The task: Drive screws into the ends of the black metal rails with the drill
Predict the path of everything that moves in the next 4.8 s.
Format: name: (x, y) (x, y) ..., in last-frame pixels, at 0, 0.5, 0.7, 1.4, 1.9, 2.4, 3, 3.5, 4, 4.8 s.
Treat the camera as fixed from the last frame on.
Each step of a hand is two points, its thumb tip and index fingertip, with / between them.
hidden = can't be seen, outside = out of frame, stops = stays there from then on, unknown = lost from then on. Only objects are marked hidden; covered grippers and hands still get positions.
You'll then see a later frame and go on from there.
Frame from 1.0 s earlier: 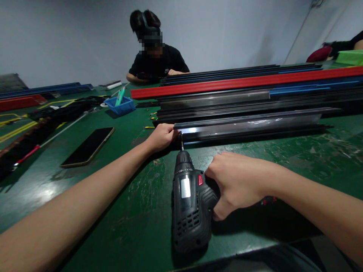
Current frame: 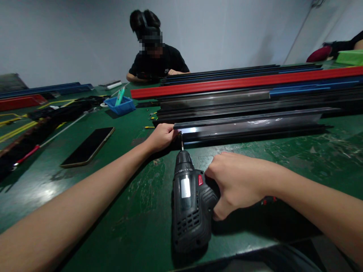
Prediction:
black cordless drill: (192, 202) (192, 203) (192, 203) (192, 203) (193, 202) (194, 199) (194, 199) (192, 199) (194, 197) (196, 194)
right hand: (214, 224)/(218, 192) (213, 224)/(219, 192) (214, 224)/(218, 192) (213, 223)/(219, 192) (213, 224)/(220, 192) (215, 221)/(219, 190) (212, 207)/(180, 165) outside/(174, 182) (198, 259)/(176, 178) (214, 216)/(220, 188)

